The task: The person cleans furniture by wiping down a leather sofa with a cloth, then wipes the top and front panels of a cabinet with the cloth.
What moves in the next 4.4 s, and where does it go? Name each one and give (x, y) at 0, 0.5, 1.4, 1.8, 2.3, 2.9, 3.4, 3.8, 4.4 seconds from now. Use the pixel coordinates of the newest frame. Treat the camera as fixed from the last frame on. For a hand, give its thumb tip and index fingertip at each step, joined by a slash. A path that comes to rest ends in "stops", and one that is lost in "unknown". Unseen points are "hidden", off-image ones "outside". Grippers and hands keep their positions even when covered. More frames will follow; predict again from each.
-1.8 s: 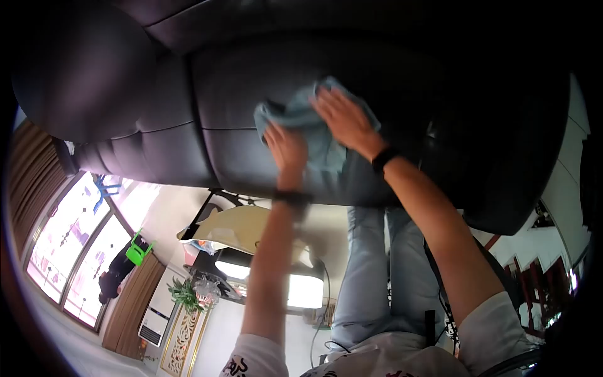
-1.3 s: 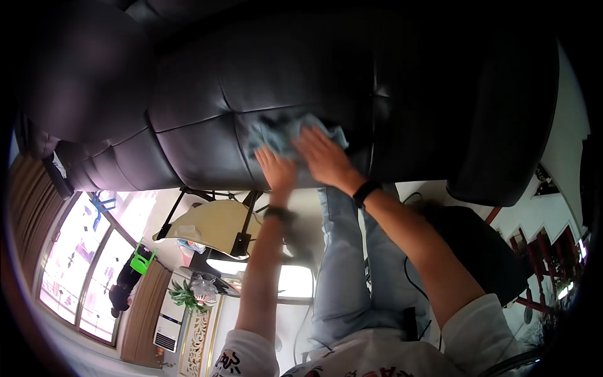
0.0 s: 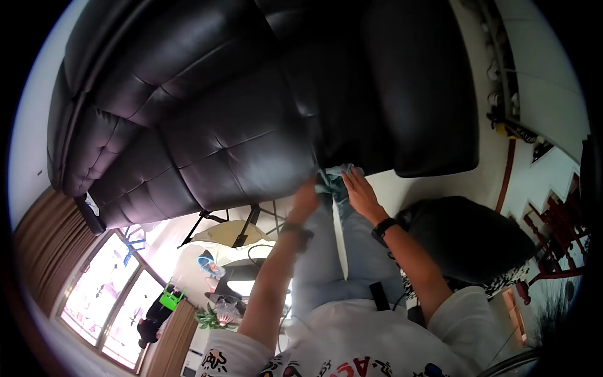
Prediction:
blue-grey cleaning cloth: (334, 180) (351, 200) outside outside outside hidden hidden hidden hidden
left hand: (315, 193)/(315, 175) (251, 234)/(250, 226) outside outside unknown
right hand: (350, 187)/(344, 173) (463, 217)/(462, 207) outside outside outside unknown

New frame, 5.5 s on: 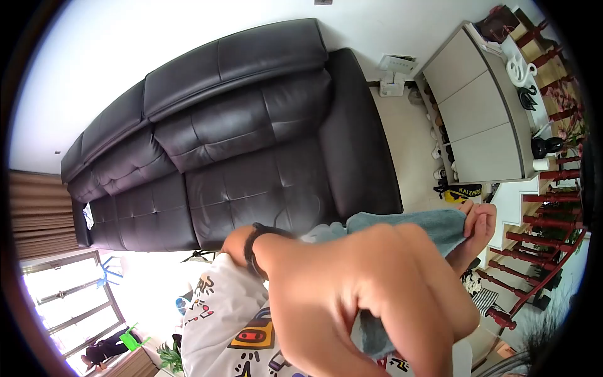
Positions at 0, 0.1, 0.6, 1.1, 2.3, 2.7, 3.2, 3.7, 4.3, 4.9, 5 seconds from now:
blue-grey cleaning cloth: (422, 224) (432, 226) (397, 181) (401, 183) (491, 149) (490, 147) (504, 143) (496, 100) (511, 86) (521, 106) (518, 94)
left hand: (443, 375)/(414, 365) (453, 356)/(393, 356) (376, 212)/(377, 171) (335, 185)/(344, 171) (445, 153)/(446, 148) (445, 156)/(451, 147) (447, 148)/(457, 139) (468, 115)/(469, 113) (491, 92)/(489, 89) (508, 90)/(511, 81) (506, 78)/(509, 67)
right hand: (483, 214)/(475, 213) (482, 214)/(474, 213) (445, 200)/(455, 185) (451, 198)/(455, 189) (508, 141)/(513, 133) (515, 143)/(517, 136) (527, 139)/(528, 132) (508, 90)/(508, 87) (524, 88)/(524, 87) (537, 127)/(538, 125) (535, 120)/(536, 118)

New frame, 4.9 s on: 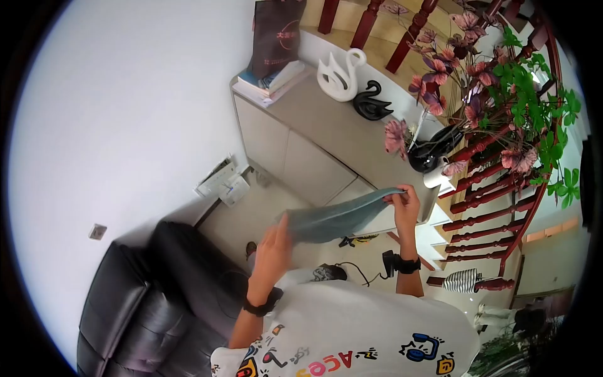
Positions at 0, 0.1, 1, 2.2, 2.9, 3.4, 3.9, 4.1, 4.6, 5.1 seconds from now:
blue-grey cleaning cloth: (336, 218) (322, 199) (314, 100) (316, 100) (342, 120) (379, 161) (321, 125) (328, 134) (355, 150) (366, 131)
left hand: (288, 237)/(285, 215) (275, 217)/(268, 189) (291, 82)/(284, 56) (308, 101)/(305, 89) (335, 127)/(335, 116) (361, 164)/(367, 154) (301, 124)/(303, 117) (310, 143)/(314, 135) (336, 160)/(349, 151) (358, 151)/(369, 144)
right hand: (393, 193)/(395, 188) (385, 184)/(387, 176) (349, 109)/(363, 97) (306, 115)/(316, 105) (349, 137)/(361, 131) (382, 180)/(395, 178) (323, 151)/(330, 140) (341, 158)/(348, 152) (368, 151)/(375, 152) (378, 135)/(380, 131)

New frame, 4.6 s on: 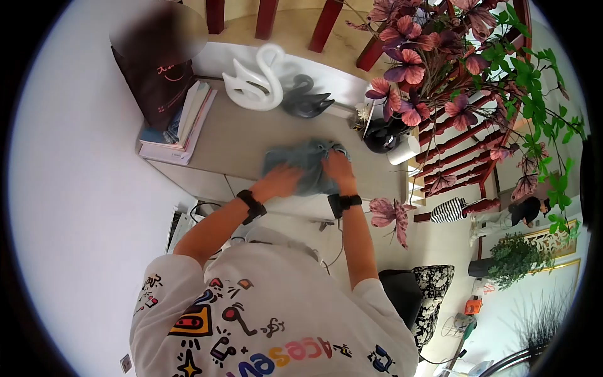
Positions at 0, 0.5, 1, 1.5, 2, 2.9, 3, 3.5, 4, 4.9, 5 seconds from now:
blue-grey cleaning cloth: (307, 165) (309, 134) (320, 129) (322, 133) (332, 169) (376, 177) (376, 178) (364, 183) (314, 179) (228, 156) (230, 158)
left hand: (292, 188)/(302, 170) (311, 164)/(318, 149) (318, 156)/(323, 142) (319, 161)/(325, 147) (316, 193)/(329, 182) (357, 195)/(365, 183) (360, 195)/(368, 183) (341, 200)/(352, 187) (284, 196)/(293, 181) (214, 177)/(215, 159) (216, 178)/(219, 163)
right hand: (322, 160)/(330, 156) (323, 132)/(324, 126) (334, 131)/(339, 123) (334, 141)/(337, 129) (343, 185)/(350, 172) (387, 182)/(395, 177) (388, 181)/(396, 176) (384, 193)/(392, 190) (326, 201)/(340, 181) (237, 183)/(232, 164) (244, 188)/(240, 168)

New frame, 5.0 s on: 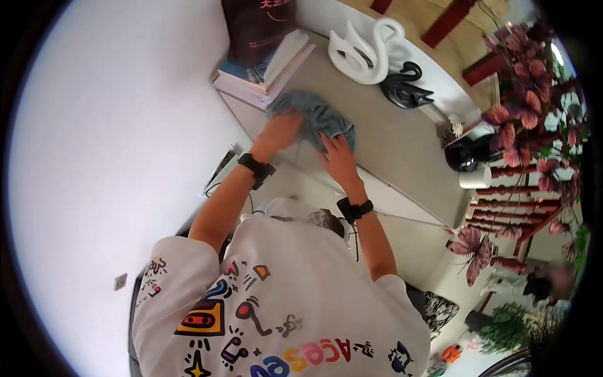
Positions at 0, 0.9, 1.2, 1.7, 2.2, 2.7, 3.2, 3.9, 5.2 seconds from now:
blue-grey cleaning cloth: (315, 118) (379, 156) (333, 123) (318, 121) (241, 143) (233, 113) (254, 122) (343, 174) (425, 224)
left hand: (293, 134)/(300, 119) (336, 148)/(353, 139) (290, 120)/(307, 108) (282, 136)/(294, 121) (204, 136)/(207, 113) (222, 116)/(225, 95) (248, 130)/(259, 109) (326, 172)/(345, 160) (404, 218)/(421, 208)
right hand: (320, 154)/(323, 133) (388, 188)/(403, 168) (352, 163)/(363, 135) (328, 162)/(338, 137) (287, 159)/(292, 138) (245, 127)/(239, 108) (263, 134)/(265, 114) (346, 182)/(358, 164) (428, 231)/(443, 220)

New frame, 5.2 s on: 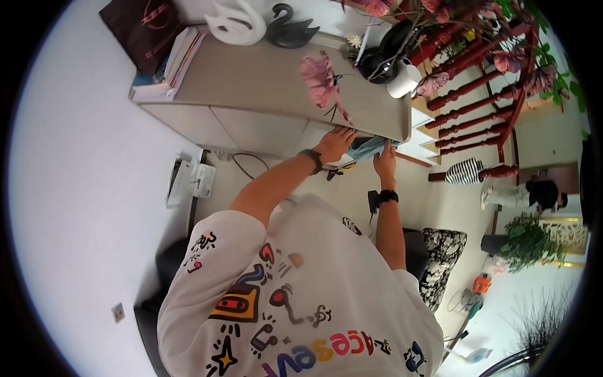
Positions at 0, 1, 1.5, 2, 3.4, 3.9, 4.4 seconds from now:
blue-grey cleaning cloth: (368, 147) (363, 144) (356, 148) (351, 154) (342, 172) (334, 161) (326, 151)
right hand: (378, 155)/(389, 137) (378, 146)/(388, 137) (378, 143)/(388, 137) (379, 144)/(388, 139) (379, 185)/(389, 179) unknown

